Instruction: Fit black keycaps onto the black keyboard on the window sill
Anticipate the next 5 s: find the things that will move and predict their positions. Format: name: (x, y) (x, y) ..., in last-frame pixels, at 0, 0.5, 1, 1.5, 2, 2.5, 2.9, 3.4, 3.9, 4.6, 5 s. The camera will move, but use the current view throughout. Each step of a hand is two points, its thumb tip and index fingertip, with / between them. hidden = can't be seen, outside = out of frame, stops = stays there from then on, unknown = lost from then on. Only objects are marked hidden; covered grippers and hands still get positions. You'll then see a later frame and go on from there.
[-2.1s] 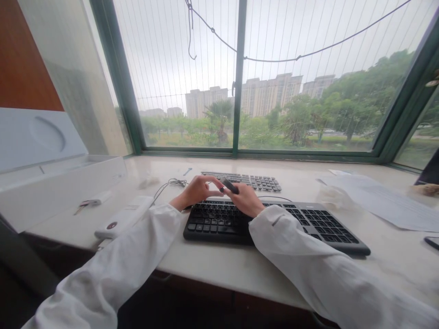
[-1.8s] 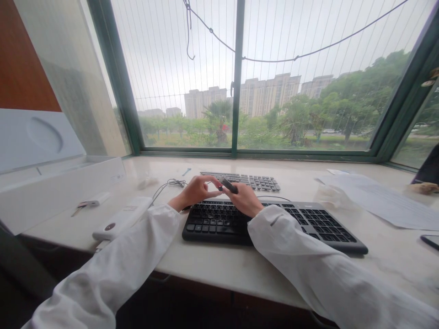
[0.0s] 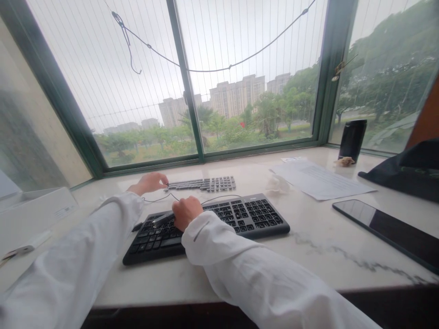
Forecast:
left hand: (167, 186)/(167, 185) (172, 189)/(172, 187) stops

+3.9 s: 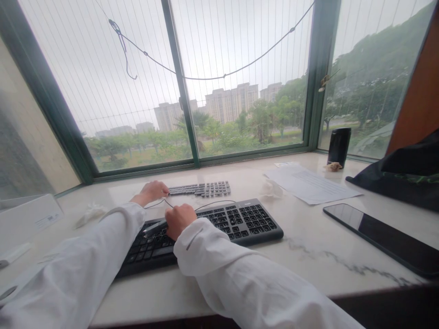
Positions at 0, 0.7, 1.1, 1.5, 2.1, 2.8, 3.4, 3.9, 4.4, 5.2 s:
dark gray keycap puller: (156, 228) (156, 227) (156, 228) (156, 227) (160, 224) (164, 197) (160, 203) (157, 204) (154, 205) (134, 218)
left hand: (168, 195)/(168, 195) (167, 195)/(167, 196) (168, 195)/(168, 194) (167, 191)/(164, 192) (154, 220)/(145, 228) (142, 245)/(155, 238) (141, 247)/(150, 239) stops
right hand: (171, 226)/(170, 220) (170, 226)/(170, 221) (170, 226)/(170, 220) (171, 226)/(171, 220) (173, 223)/(172, 218) (148, 198)/(156, 209) (142, 203)/(152, 215) unknown

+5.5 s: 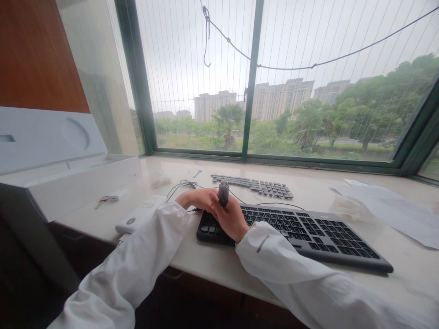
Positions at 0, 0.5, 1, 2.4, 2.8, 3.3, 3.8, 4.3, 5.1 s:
dark gray keycap puller: (224, 195) (212, 213) (226, 195) (236, 191) (235, 191) (236, 189) (234, 190) (227, 199) (208, 219)
black keycap: hidden hidden (216, 197) (225, 189) (225, 190) (225, 189) (224, 191) (222, 187) (211, 181)
left hand: (217, 217)/(221, 213) (214, 212)/(214, 214) (225, 211)/(223, 208) (224, 191)/(226, 191) (226, 191)/(226, 189) (226, 193)/(225, 190) (226, 195)/(223, 191) (222, 190)/(222, 188) (211, 183)/(210, 180)
right hand: (212, 195)/(216, 207) (205, 205)/(209, 211) (225, 196)/(224, 196) (230, 194)/(229, 188) (228, 194)/(228, 191) (229, 191)/(230, 191) (229, 193)/(230, 193) (236, 201)/(229, 197) (220, 219)/(219, 214)

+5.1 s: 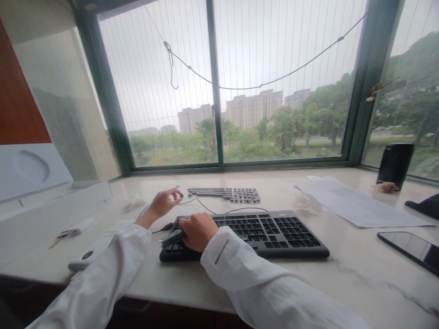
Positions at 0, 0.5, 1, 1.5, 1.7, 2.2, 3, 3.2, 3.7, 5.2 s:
dark gray keycap puller: (174, 238) (175, 235) (197, 206) hidden hidden hidden hidden hidden hidden hidden
black keycap: (182, 196) (189, 192) (193, 192) (193, 192) (194, 192) (190, 193) (185, 192) (184, 192) (184, 193) hidden
left hand: (182, 198)/(181, 196) (188, 194)/(188, 193) (193, 193)/(193, 192) (193, 194)/(193, 193) (193, 194)/(194, 193) (191, 192)/(191, 190) (184, 193)/(185, 192) (183, 193)/(184, 192) (183, 194)/(184, 194) (193, 196)/(194, 195)
right hand: (185, 235)/(186, 230) (185, 233)/(187, 228) (208, 206)/(207, 207) (200, 219)/(200, 216) (200, 220)/(200, 216) (202, 218)/(203, 215) (203, 219)/(205, 218) (202, 220)/(205, 220) (202, 220)/(205, 220) (199, 222)/(202, 221)

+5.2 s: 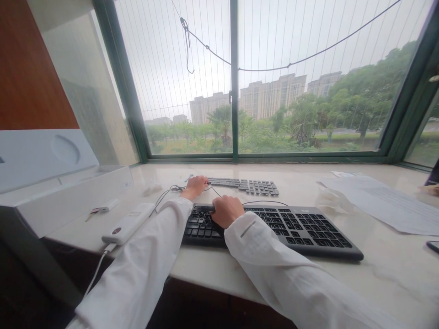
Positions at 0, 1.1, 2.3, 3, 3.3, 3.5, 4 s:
left hand: (208, 185)/(208, 184) (209, 185)/(208, 187) (200, 185)/(204, 182) stops

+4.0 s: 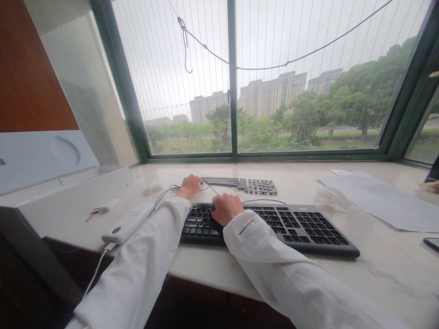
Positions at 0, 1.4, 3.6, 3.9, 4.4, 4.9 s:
dark gray keycap puller: hidden hidden (224, 181) (212, 186) (205, 185) (205, 186)
left hand: (198, 185)/(203, 182) (197, 184)/(203, 180) (193, 221)/(202, 217) stops
right hand: (216, 208)/(217, 208) (215, 209)/(216, 208) (210, 181)/(215, 194) (199, 186)/(206, 197) (193, 187)/(199, 198) (194, 188)/(195, 201)

